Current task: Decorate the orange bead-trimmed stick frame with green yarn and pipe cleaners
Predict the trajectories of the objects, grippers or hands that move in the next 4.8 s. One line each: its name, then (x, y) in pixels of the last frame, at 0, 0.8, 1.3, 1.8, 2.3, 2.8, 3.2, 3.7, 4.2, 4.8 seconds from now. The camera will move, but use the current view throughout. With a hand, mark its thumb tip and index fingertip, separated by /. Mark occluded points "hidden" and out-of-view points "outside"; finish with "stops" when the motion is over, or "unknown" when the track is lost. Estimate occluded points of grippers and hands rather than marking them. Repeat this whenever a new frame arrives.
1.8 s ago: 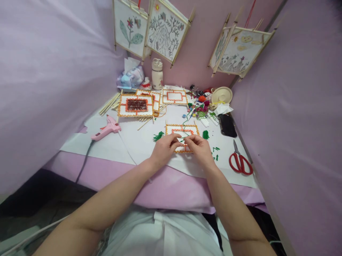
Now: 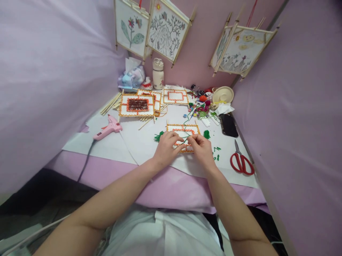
short green yarn piece: (185, 141) (184, 139) (185, 143) (185, 144) (186, 142) (191, 140) (225, 160) (221, 156) (220, 157) (219, 158)
left hand: (185, 144)/(184, 142) (185, 139)/(182, 142) (187, 143)/(186, 149) (184, 145)/(185, 150) (184, 144)/(185, 148) (185, 146)/(185, 150) (186, 147)/(186, 151) (185, 146)/(185, 149) (154, 120)/(156, 120) (160, 134)/(160, 135)
right hand: (188, 137)/(188, 142) (186, 139)/(185, 141) (186, 141)/(186, 144) (187, 139)/(188, 145) (190, 137)/(188, 143) (194, 137)/(192, 140) (226, 155)/(224, 159) (225, 154)/(221, 151) (203, 136)/(199, 133) (177, 137)/(174, 139)

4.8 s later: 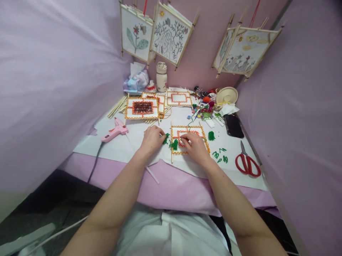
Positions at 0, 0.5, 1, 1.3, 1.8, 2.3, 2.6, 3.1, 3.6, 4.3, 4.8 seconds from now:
green yarn bundle: (166, 138) (167, 140) (166, 138) (164, 136) (164, 137) (164, 137) (164, 135) (170, 133) (173, 137) (174, 140) (154, 136)
left hand: (165, 136)/(165, 137) (169, 134)/(170, 134) (165, 135)/(164, 133) (164, 138)/(163, 137) (163, 138)/(163, 137) (162, 137)/(163, 137) (168, 137)/(163, 135) (173, 136)/(173, 137) (176, 137)/(176, 140) (173, 137)/(172, 141) (179, 135)/(181, 132)
right hand: (182, 139)/(179, 140) (183, 139)/(180, 141) (179, 142)/(174, 140) (174, 140)/(168, 141) (177, 140)/(172, 143) (172, 142)/(172, 145) (173, 145)/(174, 143) (183, 137)/(181, 136) (183, 137)/(180, 134) (190, 131)/(188, 133) (186, 134)/(184, 137)

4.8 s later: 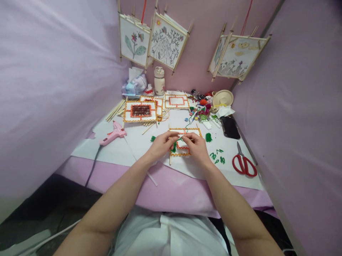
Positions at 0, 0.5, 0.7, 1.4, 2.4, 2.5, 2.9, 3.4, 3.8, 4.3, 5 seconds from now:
red-handled scissors: (243, 161) (243, 161) (242, 158) (190, 157) (189, 154) (188, 154) (202, 141) (187, 134) stops
short green yarn piece: (180, 138) (178, 136) (176, 133) (175, 131) (177, 132) (177, 132) (174, 131) (179, 134) (191, 131) (188, 132) (183, 138)
short green yarn piece: hidden hidden hidden hidden hidden hidden hidden hidden (179, 137) (171, 137) hidden
left hand: (176, 137)/(178, 134) (176, 139)/(177, 141) (174, 136)/(175, 138) (173, 133)/(174, 135) (174, 136)/(176, 137) (174, 136)/(176, 138) (173, 134)/(174, 138) (180, 138)/(179, 139) (180, 138)/(178, 140) (170, 138)/(174, 137) (182, 141)/(181, 140)
right hand: (183, 136)/(182, 139) (218, 143)/(220, 141) (241, 161)/(245, 165) (200, 156)/(184, 162) (195, 149)/(182, 159) (192, 150)/(181, 159) (194, 144)/(196, 146) (186, 135)/(184, 133) (194, 131)/(193, 133) (193, 132)/(192, 134) (187, 136)/(186, 136)

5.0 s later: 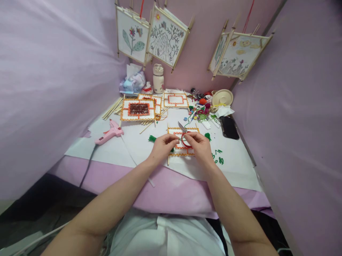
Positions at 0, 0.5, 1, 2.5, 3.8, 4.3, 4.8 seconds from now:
right hand: (185, 136)/(185, 137) (185, 137)/(185, 140) (180, 139)/(179, 141) (181, 140)/(180, 141) (183, 140)/(183, 142) (182, 140)/(180, 142) (184, 141)/(184, 143)

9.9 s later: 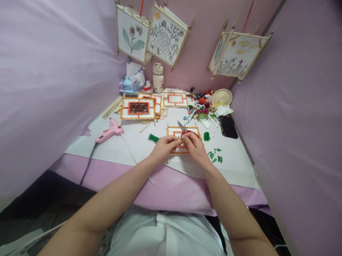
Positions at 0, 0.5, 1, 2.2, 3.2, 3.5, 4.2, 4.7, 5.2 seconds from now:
short green yarn piece: (181, 139) (184, 142) (216, 160) (213, 156) stops
short green yarn piece: hidden hidden hidden (164, 135) (178, 138) (179, 140) (180, 138) stops
left hand: (183, 141)/(182, 145) (185, 145)/(185, 147) (183, 146)/(184, 148) (167, 134)/(168, 136) (177, 139)/(175, 139) (179, 140)/(175, 141) (176, 139)/(176, 138) (178, 138)/(176, 138) (178, 142)/(183, 142)
right hand: (185, 137)/(182, 140) (189, 140)/(188, 143) (220, 156)/(218, 158) (180, 140)/(178, 140) (186, 137)/(182, 137) (182, 141)/(181, 140) (186, 136)/(189, 133) (183, 139)/(185, 134) (188, 136)/(192, 132)

